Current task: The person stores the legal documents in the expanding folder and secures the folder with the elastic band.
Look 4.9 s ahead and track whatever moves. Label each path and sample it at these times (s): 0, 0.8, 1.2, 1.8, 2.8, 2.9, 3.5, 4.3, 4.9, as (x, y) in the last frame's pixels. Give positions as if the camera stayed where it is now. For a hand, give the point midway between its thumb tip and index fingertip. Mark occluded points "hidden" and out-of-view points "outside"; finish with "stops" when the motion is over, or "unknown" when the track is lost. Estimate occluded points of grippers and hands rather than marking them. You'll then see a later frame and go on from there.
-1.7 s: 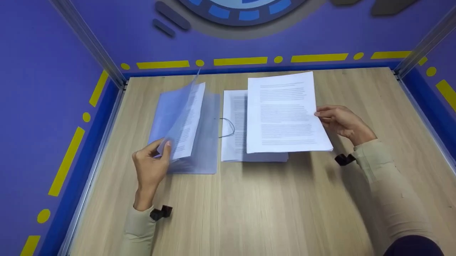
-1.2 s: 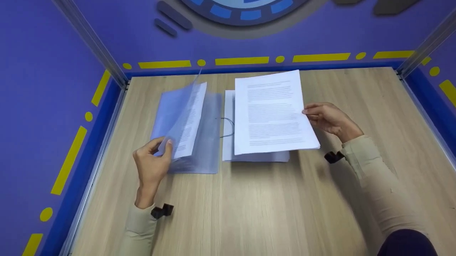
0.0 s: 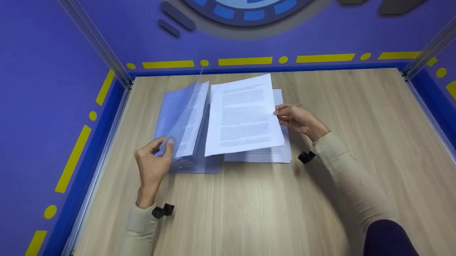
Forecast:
white printed document: (243, 116) (226, 117) (221, 118) (214, 120) (208, 120) (207, 120) (206, 121) stops
right hand: (277, 115) (261, 116) (254, 115) (244, 117) (229, 118) (228, 118) (223, 118) (221, 117) (216, 119)

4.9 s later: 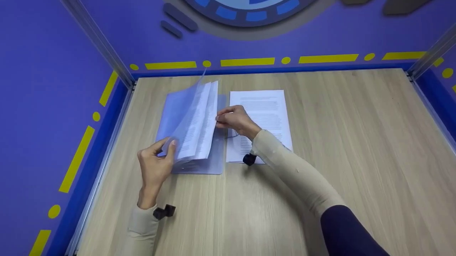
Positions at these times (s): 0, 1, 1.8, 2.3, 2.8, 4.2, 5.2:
right hand: (218, 120) (214, 121) (222, 118) (232, 116) (250, 115) (288, 123) (288, 120)

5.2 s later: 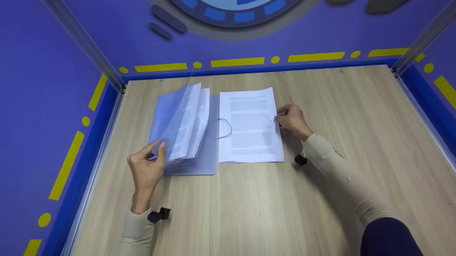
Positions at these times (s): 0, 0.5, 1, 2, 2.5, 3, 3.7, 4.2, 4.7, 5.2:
white printed document: (249, 125) (249, 125) (249, 124) (255, 122) (263, 121) (269, 119) (262, 114) (254, 115) (245, 116) (239, 116)
right hand: (279, 118) (278, 120) (279, 121) (285, 120) (293, 119) (300, 118) (292, 116) (285, 116) (277, 117) (272, 116)

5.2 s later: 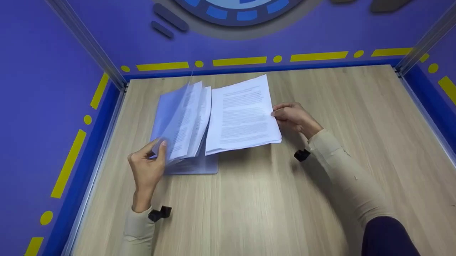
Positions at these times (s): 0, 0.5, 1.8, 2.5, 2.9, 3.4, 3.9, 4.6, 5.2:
white printed document: (241, 116) (237, 117) (224, 120) (219, 123) (218, 125) (215, 125) (213, 125) (211, 125) (209, 126)
right hand: (274, 116) (269, 116) (253, 118) (247, 119) (244, 120) (239, 120) (234, 120) (228, 121) (222, 122)

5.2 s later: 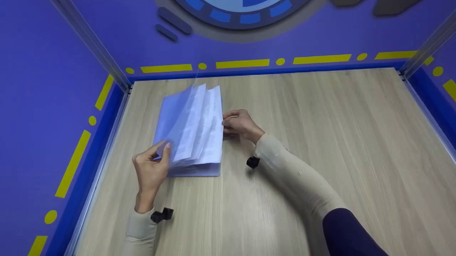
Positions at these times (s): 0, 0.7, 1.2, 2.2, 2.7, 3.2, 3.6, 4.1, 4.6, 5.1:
left hand: (172, 146) (172, 146) (172, 146) (172, 146) (176, 147) (186, 150) (195, 153) (201, 157) (202, 156) (203, 153)
right hand: (225, 124) (219, 125) (216, 127) (217, 128) (223, 126) (229, 125) (233, 125) (237, 125) stops

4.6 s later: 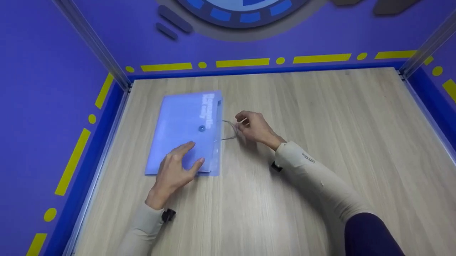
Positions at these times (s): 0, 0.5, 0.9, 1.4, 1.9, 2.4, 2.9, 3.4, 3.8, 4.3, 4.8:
thin dark elastic band: (236, 129) (236, 129) (236, 129) (235, 128) (230, 128) (225, 127) (221, 127) (215, 128) (211, 127) (208, 128) (205, 129)
right hand: (239, 125) (239, 126) (240, 127) (239, 131) (233, 133) (227, 131) (223, 131) (217, 131) (213, 130) (210, 131) (208, 133)

